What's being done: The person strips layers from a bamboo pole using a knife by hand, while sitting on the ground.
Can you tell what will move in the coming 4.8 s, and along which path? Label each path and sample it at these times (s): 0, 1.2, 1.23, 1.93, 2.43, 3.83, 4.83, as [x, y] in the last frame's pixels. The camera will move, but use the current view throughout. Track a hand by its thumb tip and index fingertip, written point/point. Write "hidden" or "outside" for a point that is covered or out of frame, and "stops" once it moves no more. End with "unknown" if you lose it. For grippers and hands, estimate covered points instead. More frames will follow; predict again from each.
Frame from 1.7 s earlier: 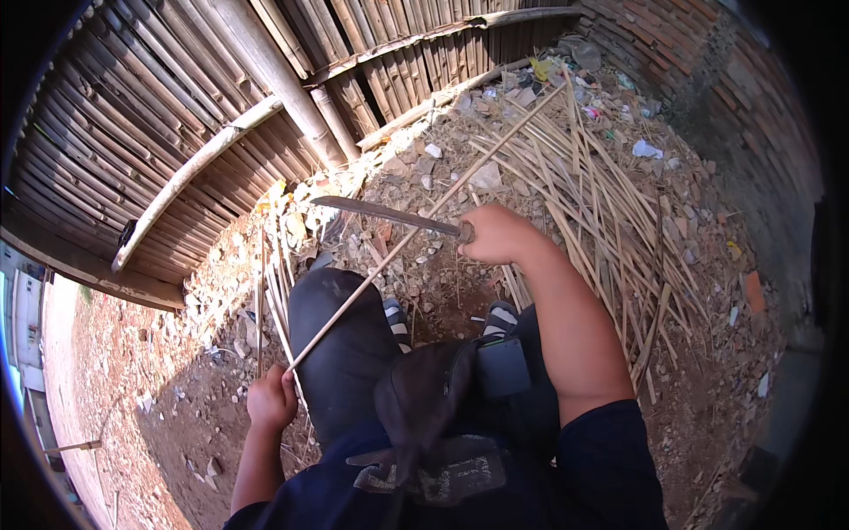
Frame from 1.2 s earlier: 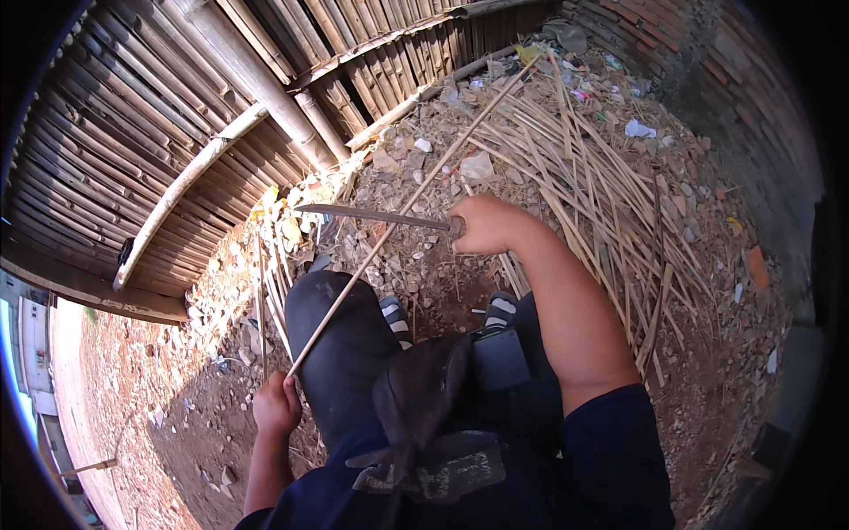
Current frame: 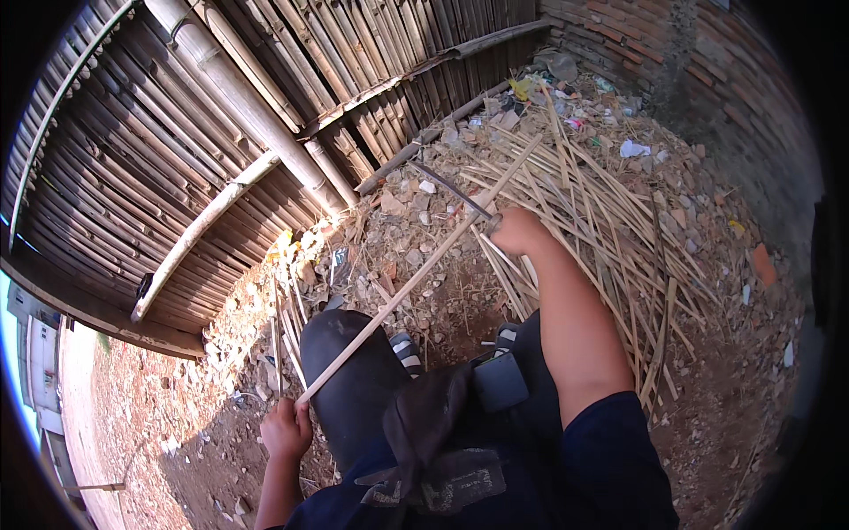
long thin bamboo strip: [422, 273] [417, 252] [417, 251] [423, 266] [422, 255] [418, 264] [421, 272]
long-bladed knife: [458, 193] [423, 217] [429, 201] [390, 274] [397, 257] [420, 224] [441, 203]
right hand: [495, 241]/[499, 228] [472, 260]/[469, 247] [477, 253]/[473, 241] [462, 283]/[454, 276] [468, 267]/[459, 253] [474, 271]/[471, 259] [490, 247]/[489, 244]

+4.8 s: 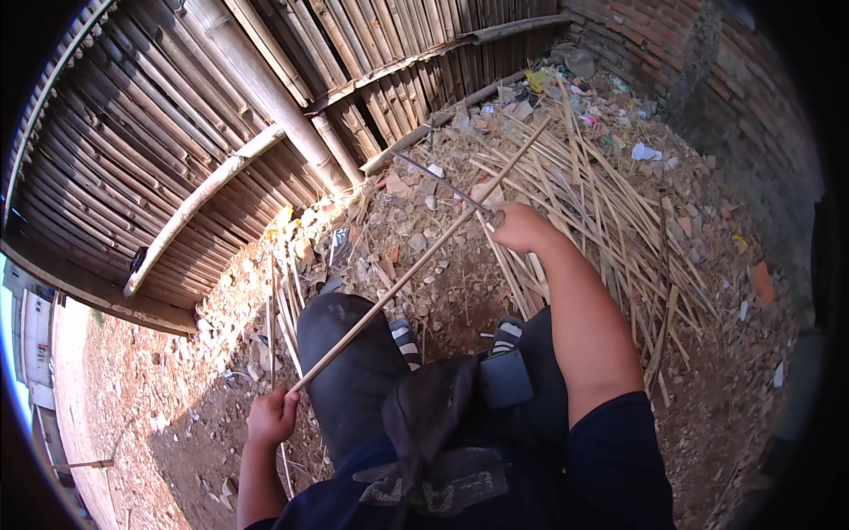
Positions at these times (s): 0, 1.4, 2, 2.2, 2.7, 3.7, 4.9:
long thin bamboo strip: [424, 258] [420, 252] [418, 257] [425, 250] [428, 270] [420, 240] [424, 260]
long-bladed knife: [451, 188] [430, 236] [401, 266] [444, 191] [489, 205] [432, 194] [405, 254]
left hand: [296, 394]/[285, 407] [290, 409]/[283, 425] [302, 396]/[290, 408] [304, 390]/[295, 403] stops
right hand: [499, 238]/[498, 235] [494, 259]/[494, 241] [474, 278]/[474, 262] [496, 241]/[498, 228] [522, 227]/[519, 216] [493, 237]/[492, 227] [476, 266]/[474, 253]

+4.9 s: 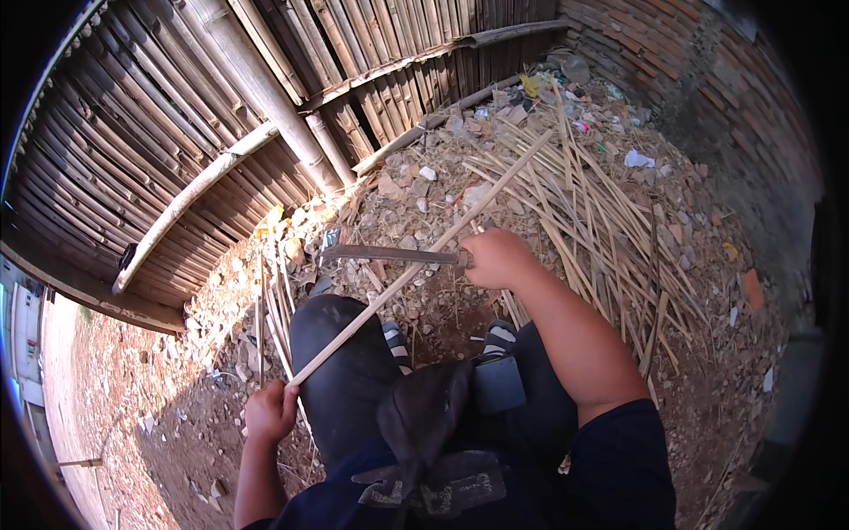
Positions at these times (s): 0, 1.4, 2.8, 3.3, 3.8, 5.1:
long thin bamboo strip: [423, 261] [422, 251] [425, 241] [419, 238] [421, 238] [413, 239]
long-bladed knife: [405, 254] [447, 194] [432, 210] [426, 211] [427, 212] [400, 243]
right hand: [476, 270]/[474, 256] [494, 241]/[497, 226] [490, 252]/[486, 237] [487, 251]/[486, 240] [489, 255]/[486, 242] [475, 265]/[469, 252]

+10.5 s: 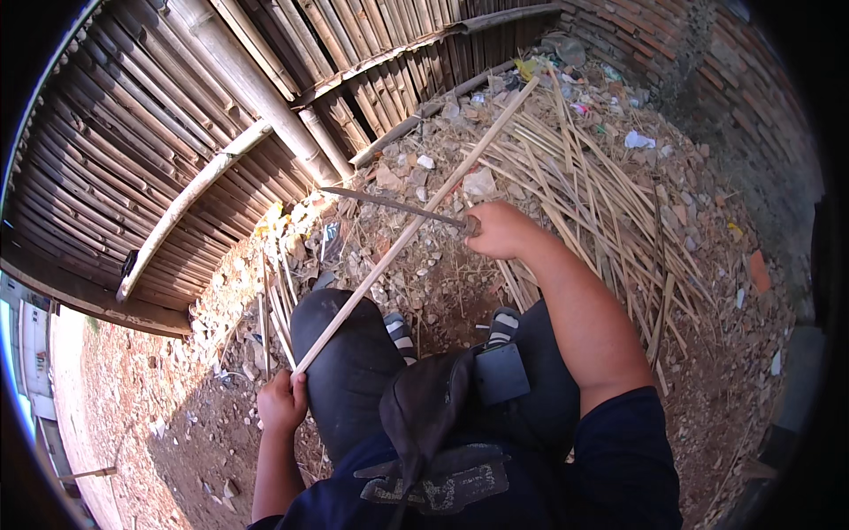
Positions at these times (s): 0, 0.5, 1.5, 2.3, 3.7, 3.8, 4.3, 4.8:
long thin bamboo strip: [415, 225] [415, 226] [409, 229] [422, 250] [427, 239] [431, 231] [398, 222] [397, 228]
long-bladed knife: [406, 208] [407, 209] [401, 213] [414, 216] [422, 199] [418, 200] [410, 212] [410, 218]
left hand: [300, 375]/[289, 390] [300, 374]/[290, 388] [298, 379]/[287, 392] [304, 391]/[293, 405] [302, 386]/[292, 398] [303, 382]/[294, 395] [305, 395]/[301, 411] [304, 399]/[295, 415]
right hand: [475, 243]/[472, 227] [478, 241]/[472, 225] [476, 240]/[475, 227] [483, 246]/[483, 232] [491, 229]/[495, 219] [488, 234]/[489, 222] [480, 238]/[481, 224] [478, 245]/[476, 226]

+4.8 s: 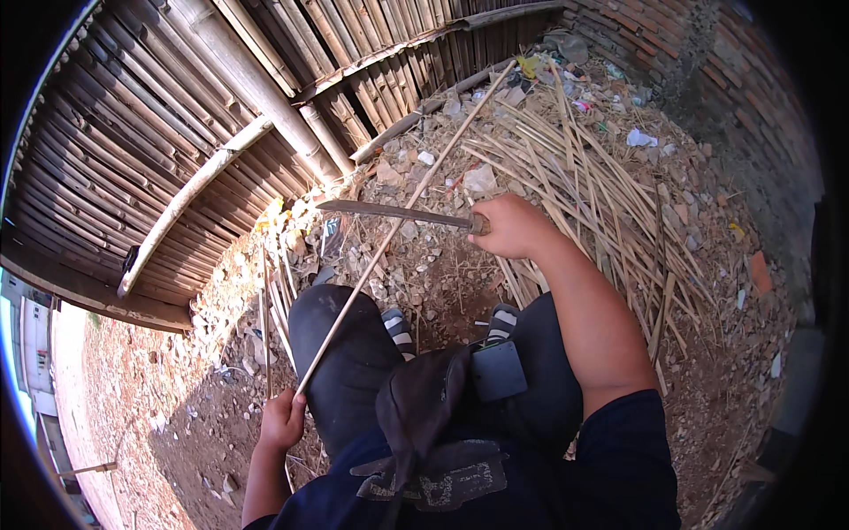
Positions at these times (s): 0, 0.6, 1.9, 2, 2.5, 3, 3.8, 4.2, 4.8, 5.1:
long thin bamboo strip: [397, 224] [407, 234] [428, 243] [427, 249] [423, 246] [423, 245] [425, 239] [413, 236] [389, 229] [408, 254]
long-bladed knife: [409, 213] [416, 216] [427, 200] [459, 160] [427, 195] [425, 204] [453, 166] [451, 165] [455, 156] [434, 194]
left hand: [302, 394]/[293, 410] [304, 396]/[296, 410] [306, 391]/[293, 401] [307, 389]/[294, 399] [308, 391]/[295, 402] [304, 395]/[294, 408] [308, 395]/[298, 397] [305, 392]/[297, 396] [285, 404]/[284, 411] [286, 380]/[283, 382]
right hand: [477, 241]/[475, 222] [478, 242]/[483, 227] [495, 230]/[492, 218] [508, 215]/[508, 205] [485, 234]/[489, 212] [487, 230]/[488, 213] [494, 222]/[501, 208] [493, 219]/[496, 208] [502, 209]/[509, 194] [494, 230]/[499, 210]

